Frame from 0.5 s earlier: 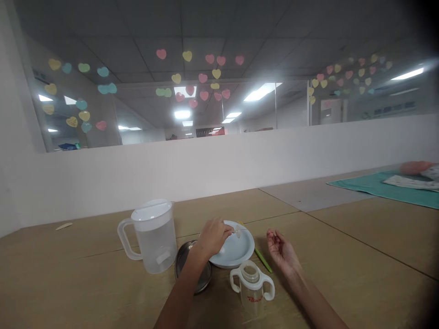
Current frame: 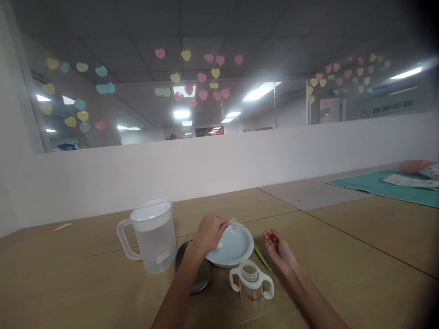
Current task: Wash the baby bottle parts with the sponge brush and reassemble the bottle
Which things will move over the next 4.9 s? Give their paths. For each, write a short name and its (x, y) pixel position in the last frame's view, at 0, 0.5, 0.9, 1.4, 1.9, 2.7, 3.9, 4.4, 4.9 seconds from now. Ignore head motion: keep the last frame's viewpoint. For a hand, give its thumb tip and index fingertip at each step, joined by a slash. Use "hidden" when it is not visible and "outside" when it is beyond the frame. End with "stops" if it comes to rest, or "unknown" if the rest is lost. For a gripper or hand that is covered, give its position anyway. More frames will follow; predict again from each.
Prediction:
clear weighted straw with round disc: (232, 224) (230, 226) (239, 230) (239, 230) (236, 229) (236, 231) (237, 231) (233, 214) (229, 216)
thin wire straw brush: (256, 234) (254, 233) (252, 233) (251, 233) (250, 232) (250, 232) (251, 233) (269, 225) (251, 224)
left hand: (229, 222)/(229, 228) (227, 225)/(226, 229) (235, 229)/(234, 235) (235, 229)/(233, 234) (234, 227)/(232, 234) (231, 229)/(230, 234) (232, 229)/(231, 235) (229, 215)/(234, 219) (227, 214)/(233, 217)

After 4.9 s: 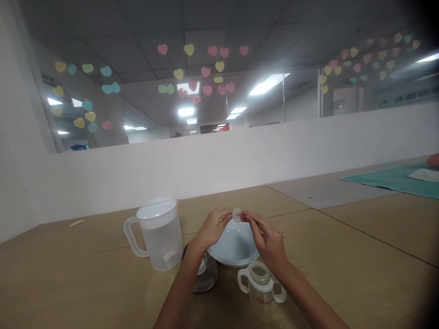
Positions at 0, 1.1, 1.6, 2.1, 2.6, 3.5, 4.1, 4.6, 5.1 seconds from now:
clear weighted straw with round disc: (237, 215) (245, 225) (252, 226) (233, 213) (234, 232) (236, 227) (276, 239) (278, 254) (282, 238)
thin wire straw brush: (261, 224) (257, 231) (256, 227) (256, 231) (257, 234) (254, 236) hidden hidden hidden
left hand: (235, 213)/(241, 216) (240, 224)/(240, 228) (245, 229)/(248, 230) (229, 214)/(232, 216) (228, 230)/(232, 233) (232, 226)/(232, 231) (271, 239)/(271, 251) (271, 256)/(270, 266) (276, 241)/(275, 251)
right hand: (249, 219)/(241, 214) (264, 217)/(268, 235) (256, 220)/(259, 238) (308, 222)/(304, 235) (277, 223)/(278, 242) (272, 225)/(275, 243) stops

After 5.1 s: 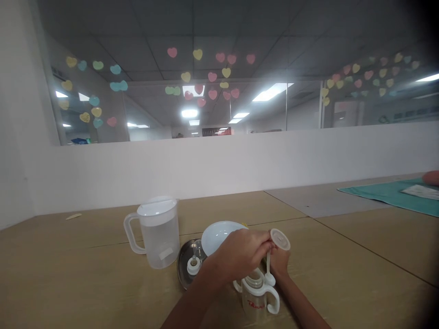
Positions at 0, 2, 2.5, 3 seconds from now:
clear weighted straw with round disc: (278, 241) (262, 226) (269, 243) (265, 235)
left hand: (272, 244)/(271, 254) (259, 231)/(259, 237) (256, 257)/(266, 251) (254, 249)/(262, 245)

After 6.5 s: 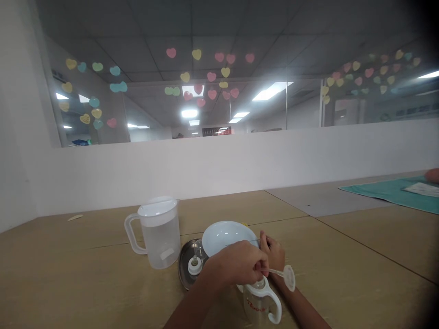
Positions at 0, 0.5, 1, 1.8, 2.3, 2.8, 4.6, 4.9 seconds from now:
clear weighted straw with round disc: (285, 276) (264, 267) (256, 274) (243, 266) stops
thin wire straw brush: (246, 241) (242, 243) (238, 245) (241, 246) (240, 245) (240, 246) (235, 243) (239, 246)
baby bottle with white handles: (257, 301) (257, 301) (257, 300) (247, 290) stops
white bottle collar with nipple: (195, 265) (195, 265) (195, 265) (195, 265) (195, 265) (195, 265) hidden (193, 224)
left hand: (258, 273)/(262, 277) (266, 282)/(260, 269) (268, 307)/(274, 268) unknown
right hand: (260, 231)/(259, 247) (260, 231)/(260, 248) (258, 233)/(261, 247) (266, 231)/(264, 243) (267, 242)/(264, 246) (257, 249)/(258, 250) (257, 248)/(255, 248) (259, 246)/(257, 248)

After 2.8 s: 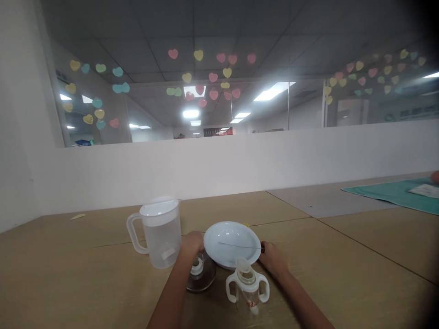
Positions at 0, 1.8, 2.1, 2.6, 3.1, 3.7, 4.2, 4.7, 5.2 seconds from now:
white bottle collar with nipple: (197, 266) hidden (195, 224) (230, 210) (247, 217) (254, 229) (264, 236) (276, 229) (260, 271)
right hand: (258, 250)/(259, 251) (258, 249)/(257, 249) (260, 246)/(259, 249) (287, 226)/(278, 230) (262, 234)/(261, 218) (275, 242)/(268, 232) (262, 236)/(265, 226) (261, 227)/(268, 222) (251, 267)/(251, 252)

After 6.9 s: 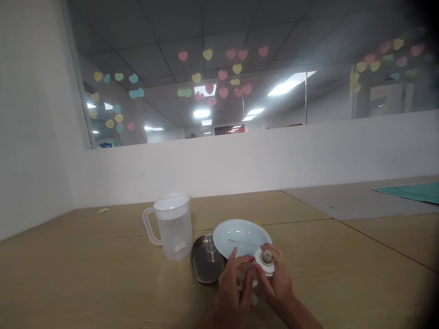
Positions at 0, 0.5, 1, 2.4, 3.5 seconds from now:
white bottle collar with nipple: (265, 260) (264, 256) (258, 263) (255, 260) (251, 267)
left hand: (248, 274)/(250, 260) (246, 267)/(250, 257) (249, 273)/(248, 259) (258, 286)/(248, 252) (255, 278)/(248, 256)
right hand: (260, 261)/(261, 247) (258, 257)/(259, 243) (256, 266)/(253, 252) (265, 257)/(254, 248) (255, 283)/(242, 274)

